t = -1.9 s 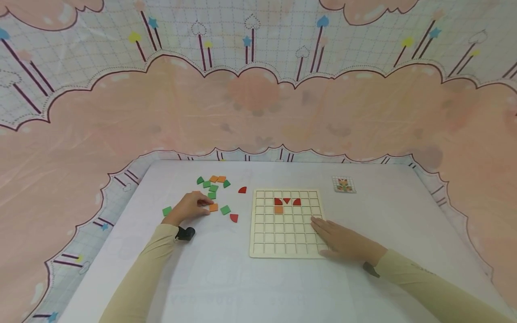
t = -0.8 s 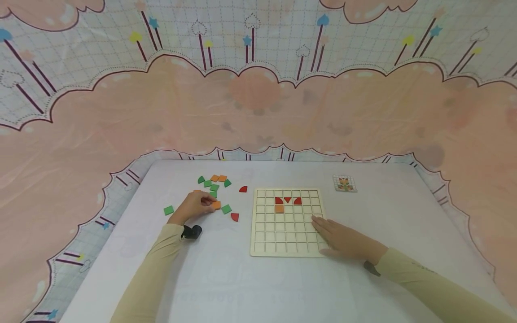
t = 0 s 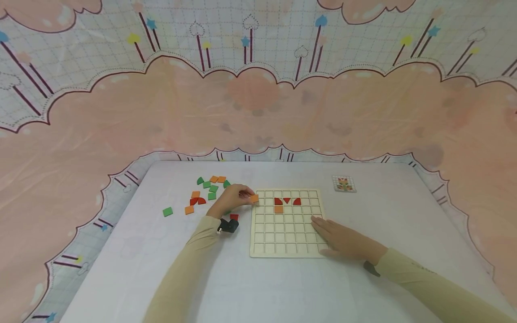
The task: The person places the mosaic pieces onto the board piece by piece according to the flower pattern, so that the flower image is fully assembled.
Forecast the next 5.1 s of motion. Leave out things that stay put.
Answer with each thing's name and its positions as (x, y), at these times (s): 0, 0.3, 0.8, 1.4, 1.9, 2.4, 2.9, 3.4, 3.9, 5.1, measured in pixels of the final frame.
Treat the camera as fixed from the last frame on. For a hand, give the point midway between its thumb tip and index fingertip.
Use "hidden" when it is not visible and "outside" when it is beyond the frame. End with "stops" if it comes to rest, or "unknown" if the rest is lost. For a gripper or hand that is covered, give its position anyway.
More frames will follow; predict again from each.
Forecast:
orange square tile: (254, 198) (267, 198) (282, 204) (288, 209) stops
left hand: (249, 199) (262, 200) (276, 205) (282, 209) (282, 210) (273, 205) (241, 195) (203, 199) (189, 206) (185, 211)

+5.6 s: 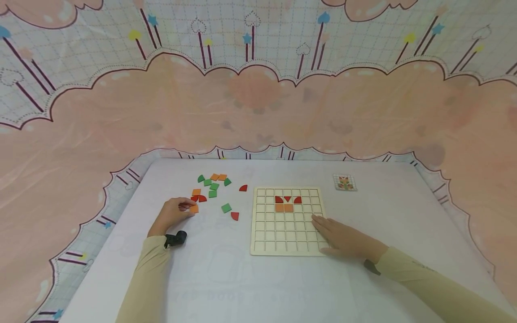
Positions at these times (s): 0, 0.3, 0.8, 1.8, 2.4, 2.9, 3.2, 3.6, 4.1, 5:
orange square tile: (194, 209) (195, 209) (194, 209) (229, 194) (266, 190) (281, 195) (287, 199) (296, 204) stops
left hand: (189, 209) (189, 210) (189, 210) (223, 195) (261, 191) (277, 196) (282, 200) (291, 204) (293, 208) (283, 200)

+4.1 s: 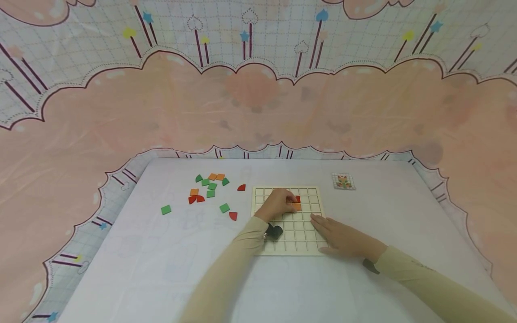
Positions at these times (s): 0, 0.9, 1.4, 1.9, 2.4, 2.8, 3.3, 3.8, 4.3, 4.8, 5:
left hand: (291, 207) (282, 200) (260, 189) (231, 182) (208, 179) (194, 185) (188, 191) (189, 193) (186, 194) (187, 193) (194, 191)

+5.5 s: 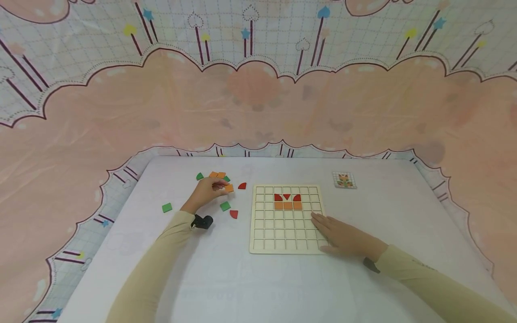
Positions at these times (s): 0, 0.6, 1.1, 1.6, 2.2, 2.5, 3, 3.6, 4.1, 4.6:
orange square tile: (229, 188) (265, 199) (283, 207) (289, 212) stops
left hand: (223, 189) (260, 201) (278, 209) (284, 213) (282, 214) (282, 214) (273, 207) (235, 197) (220, 191) (223, 182)

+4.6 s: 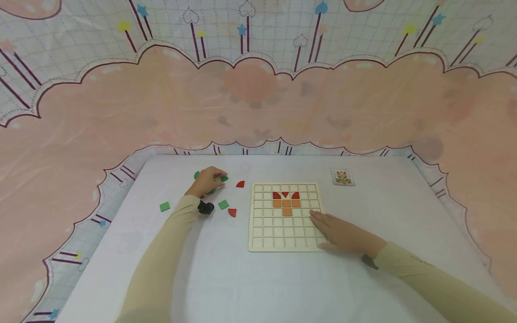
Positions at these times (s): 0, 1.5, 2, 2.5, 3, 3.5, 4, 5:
green quarter-circle tile: (225, 179) (228, 186) (227, 189) (228, 189) (227, 189) (228, 189) (248, 190) (277, 213)
left hand: (221, 180) (221, 185) (222, 189) (222, 189) (222, 189) (223, 188) (243, 190) (270, 211)

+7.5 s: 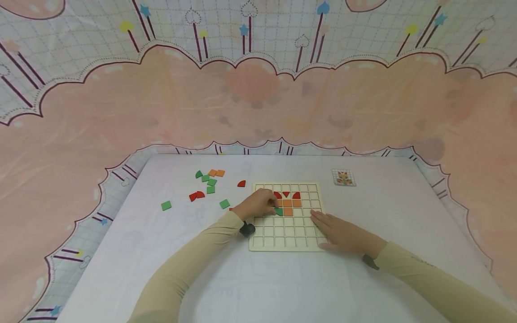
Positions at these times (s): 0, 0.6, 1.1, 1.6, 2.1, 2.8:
left hand: (271, 211) (269, 206) (242, 190) (206, 172) (198, 173) (191, 179)

